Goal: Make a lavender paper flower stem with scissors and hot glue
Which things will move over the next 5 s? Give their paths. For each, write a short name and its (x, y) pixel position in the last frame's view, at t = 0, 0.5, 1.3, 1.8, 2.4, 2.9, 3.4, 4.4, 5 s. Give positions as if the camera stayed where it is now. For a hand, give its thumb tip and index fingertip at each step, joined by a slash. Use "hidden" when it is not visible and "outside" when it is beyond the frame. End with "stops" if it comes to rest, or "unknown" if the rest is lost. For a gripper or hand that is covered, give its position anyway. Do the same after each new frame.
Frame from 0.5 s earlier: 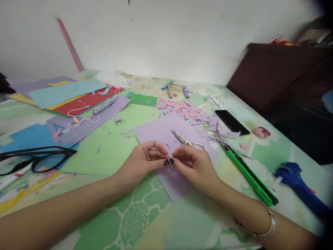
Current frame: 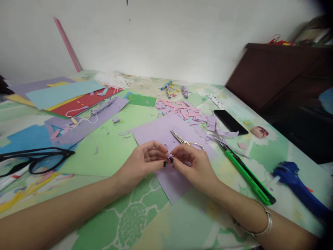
small lavender paper cutout: (168, 159) (168, 157) (168, 159) (168, 160) (149, 146) hidden hidden hidden hidden
lavender paper strip: hidden hidden hidden hidden hidden hidden (160, 142) (166, 146) (171, 152)
left hand: (171, 163)/(167, 153) (172, 160)/(169, 150) (167, 161)/(166, 150) (168, 158)/(164, 147) (149, 142)/(148, 137) (146, 139)/(148, 134) (153, 140)/(169, 142) (162, 144)/(169, 133) (167, 159)/(177, 137)
right hand: (172, 160)/(171, 158) (172, 158)/(169, 156) (174, 157)/(173, 157) (174, 158)/(173, 158) (186, 148)/(185, 144) (187, 151)/(189, 143) (188, 149)/(189, 145) (186, 147)/(181, 134) (186, 155)/(176, 156)

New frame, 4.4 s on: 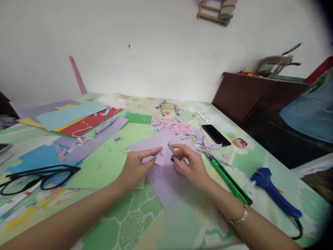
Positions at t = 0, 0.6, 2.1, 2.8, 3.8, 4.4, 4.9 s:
lavender paper strip: (159, 159) (163, 163) (164, 146) (169, 147) (167, 148) (165, 150) (170, 152)
left hand: (157, 157)/(162, 147) (160, 169)/(167, 151) (168, 164)/(163, 166) (168, 164)/(162, 164) (168, 165)/(161, 166) (166, 166)/(162, 163) (166, 169)/(163, 163)
right hand: (176, 159)/(172, 148) (174, 165)/(166, 166) (170, 166)/(173, 165) (170, 167)/(175, 166) (169, 166)/(172, 161) (169, 165)/(171, 162) (169, 170)/(168, 167)

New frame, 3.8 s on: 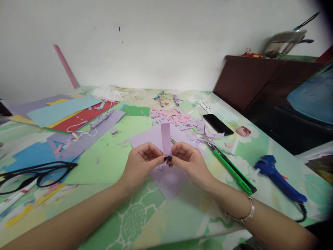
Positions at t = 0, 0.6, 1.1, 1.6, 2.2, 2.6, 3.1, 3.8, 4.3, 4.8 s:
gold-handled scissors: (175, 143) (175, 143) (175, 143) (175, 143) (178, 147) (182, 150) (185, 147) (173, 158) stops
lavender paper strip: (166, 140) (165, 142) (170, 143) (170, 143) (183, 169) (176, 160) (163, 144) (167, 137) (161, 150) (161, 150)
left hand: (168, 157)/(161, 158) (166, 159)/(162, 155) (166, 161)/(163, 155) (166, 161)/(159, 157) (167, 181)/(170, 180) (163, 176)/(173, 176) (162, 151)/(156, 150) (163, 150)/(164, 153) (164, 152)/(164, 157) (164, 153)/(163, 157)
right hand: (169, 158)/(172, 153) (169, 157)/(172, 154) (170, 162)/(168, 159) (172, 161)/(169, 157) (182, 152)/(183, 149) (186, 156)/(186, 144) (178, 152)/(177, 149) (166, 171)/(176, 170) (166, 173)/(176, 172) (166, 173)/(175, 173)

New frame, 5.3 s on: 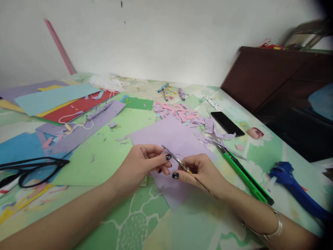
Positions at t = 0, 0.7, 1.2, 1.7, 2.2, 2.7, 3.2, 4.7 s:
gold-handled scissors: (187, 170) (187, 170) (190, 161) (187, 162) stops
left hand: (172, 155)/(171, 160) (172, 155)/(170, 160) (169, 151)/(170, 156) (170, 155)/(167, 153) (170, 158)/(173, 163) (168, 157)/(172, 165) (168, 156)/(170, 166) (166, 153)/(167, 156)
right hand: (172, 178)/(187, 179) (172, 177)/(189, 180) (176, 165)/(189, 170) (177, 168)/(188, 169) (177, 167)/(187, 171) (177, 167)/(186, 171) (178, 166)/(187, 171) (180, 164)/(192, 172)

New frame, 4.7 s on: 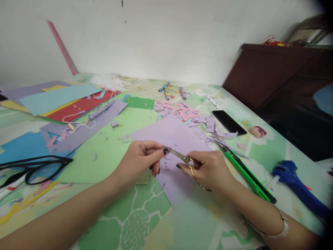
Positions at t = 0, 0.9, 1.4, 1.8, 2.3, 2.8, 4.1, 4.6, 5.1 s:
left hand: (167, 151)/(169, 154) (172, 152)/(172, 149) (172, 153)/(171, 151) (171, 152)/(170, 150) (169, 151)/(168, 148) (169, 151)/(168, 147) (169, 154)/(170, 149) (171, 153)/(167, 150) (166, 148)/(164, 147)
right hand: (181, 163)/(193, 170) (178, 163)/(190, 167) (179, 162)/(188, 166) (181, 162)/(190, 167) (181, 162)/(191, 167) (181, 162)/(190, 166) (182, 163)/(192, 169) (184, 158)/(195, 166) (181, 163)/(192, 168)

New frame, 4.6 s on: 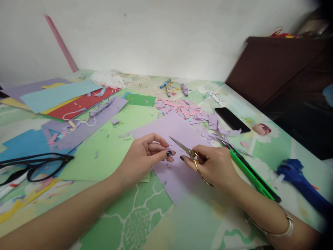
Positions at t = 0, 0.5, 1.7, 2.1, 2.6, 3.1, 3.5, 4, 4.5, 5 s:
lavender paper strip: (171, 151) (167, 145) stops
left hand: (173, 151)/(169, 148) (168, 146)/(166, 145) (169, 146)/(165, 144) (168, 147)/(165, 145) (169, 147)/(166, 145) (168, 147)/(165, 145) (167, 146)/(164, 144) (166, 145)/(163, 143) (167, 145)/(163, 143) (165, 144)/(161, 141)
right hand: (186, 157)/(198, 164) (183, 161)/(194, 166) (182, 162)/(194, 167) (182, 163)/(195, 168) stops

